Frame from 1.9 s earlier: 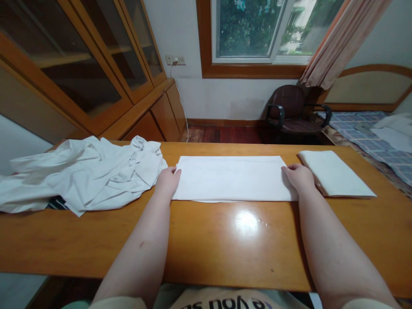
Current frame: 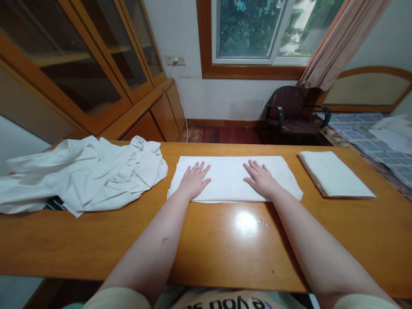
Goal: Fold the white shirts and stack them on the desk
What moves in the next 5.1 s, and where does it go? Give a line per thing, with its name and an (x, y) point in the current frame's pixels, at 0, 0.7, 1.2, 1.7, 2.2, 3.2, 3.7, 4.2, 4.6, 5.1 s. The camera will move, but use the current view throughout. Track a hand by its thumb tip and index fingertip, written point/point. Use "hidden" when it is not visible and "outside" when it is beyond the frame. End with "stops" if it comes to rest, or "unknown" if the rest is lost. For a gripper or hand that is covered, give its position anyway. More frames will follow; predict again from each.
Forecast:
white shirt: (230, 179) (230, 179) (229, 178) (229, 178) (231, 178) (231, 180) (231, 179) (232, 179) (242, 178) (243, 178)
left hand: (210, 178)/(209, 166) (189, 169)/(175, 163) (182, 165)/(180, 165) (178, 168)/(178, 162) (205, 176)/(203, 164) (183, 173)/(174, 167) (182, 175)/(171, 164) (186, 171)/(190, 168) (208, 171)/(209, 167) (233, 197)/(232, 180)
right hand: (245, 177)/(246, 164) (264, 168)/(273, 160) (264, 168)/(272, 161) (264, 168)/(272, 161) (247, 178)/(248, 165) (238, 191)/(234, 176) unknown

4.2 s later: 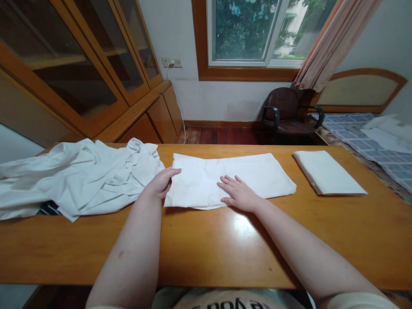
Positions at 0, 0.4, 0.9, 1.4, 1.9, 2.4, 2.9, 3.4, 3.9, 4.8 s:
white shirt: (230, 179) (239, 179) (240, 178) (238, 179) (238, 183) (241, 184) (241, 185) (241, 184) (239, 187) (240, 189)
left hand: (184, 173)/(188, 169) (205, 172)/(206, 168) (230, 198)/(230, 180) (205, 175)/(198, 159) (204, 181)/(202, 177) (208, 193)/(210, 184) (211, 201)/(213, 183) (214, 187)/(212, 188) (221, 203)/(220, 194) (224, 190)/(229, 179)

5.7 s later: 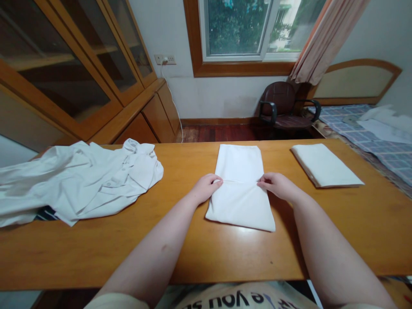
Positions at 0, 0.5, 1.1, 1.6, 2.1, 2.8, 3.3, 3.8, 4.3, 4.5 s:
left hand: (222, 182)/(223, 183) (221, 188)/(219, 181) (220, 182)/(222, 178) (223, 189)/(223, 177) (223, 184)/(223, 181) (222, 178)/(222, 178) (231, 182)/(233, 173) (248, 206)/(244, 182) (244, 197)/(239, 177) (239, 190)/(231, 173)
right hand: (258, 184)/(263, 188) (259, 185)/(265, 187) (259, 183)/(262, 186) (260, 180)/(263, 185) (256, 186)/(258, 185) (255, 178)/(258, 181) (255, 178)/(257, 181) (256, 177)/(257, 181) (251, 178)/(250, 171) (245, 185)/(241, 174)

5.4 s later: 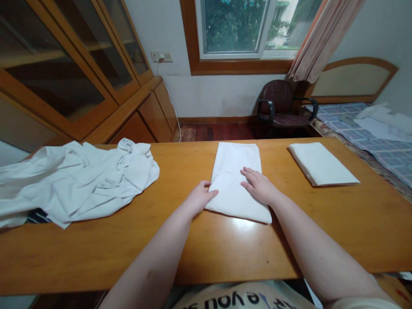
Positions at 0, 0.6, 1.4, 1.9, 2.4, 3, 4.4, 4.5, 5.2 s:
left hand: (216, 191)/(213, 185) (213, 189)/(210, 187) (209, 184)/(210, 180) (217, 183)/(218, 175) (241, 209)/(239, 184) (241, 206)/(230, 178) (232, 226)/(225, 195) (228, 229)/(220, 196) (205, 195)/(198, 189)
right hand: (242, 183)/(240, 172) (242, 183)/(240, 172) (248, 177)/(243, 172) (257, 167)/(253, 170) (252, 175)/(250, 172) (240, 182)/(237, 172) (244, 180)/(241, 169) unknown

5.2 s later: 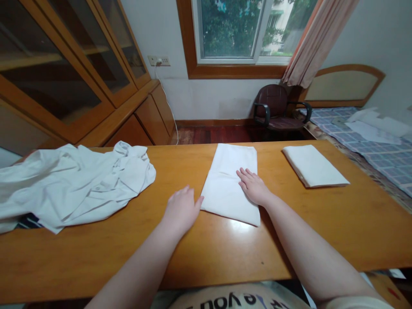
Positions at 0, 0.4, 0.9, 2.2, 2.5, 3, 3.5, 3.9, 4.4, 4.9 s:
white shirt: (233, 182) (233, 182) (233, 182) (232, 182) (232, 182) (231, 186) (225, 193) (214, 181) (215, 181) (218, 173)
left hand: (201, 197)/(194, 192) (198, 200)/(198, 207) (200, 208)/(196, 212) (196, 197)/(194, 196) (203, 216)/(209, 187) (203, 203)/(211, 196) (210, 213)/(215, 212) (182, 181)/(188, 183) (185, 181)/(198, 181) (202, 187)/(199, 180)

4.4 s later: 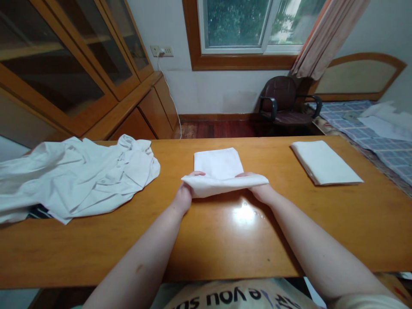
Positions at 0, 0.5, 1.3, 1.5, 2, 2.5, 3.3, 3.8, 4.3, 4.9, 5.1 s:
white shirt: (221, 176) (223, 168) (221, 180) (221, 182) (221, 184) (221, 188) (221, 185) stops
left hand: (190, 176)/(203, 176) (208, 182)/(204, 174) (204, 186)/(197, 180) (201, 181)/(194, 177) (198, 182)/(188, 170) (198, 180)/(192, 176) (234, 193)/(220, 172) (235, 194)/(226, 173) (216, 176)/(206, 164) (196, 166)/(196, 166) (197, 166)/(196, 166)
right hand: (240, 182)/(235, 179) (243, 175)/(240, 175) (241, 176)/(247, 182) (242, 175)/(246, 183) (243, 175)/(245, 183) (242, 176)/(245, 185) (244, 179)/(245, 188) (230, 180)/(227, 172) (227, 176)/(231, 161) (240, 163)/(241, 165) (242, 161)/(241, 164)

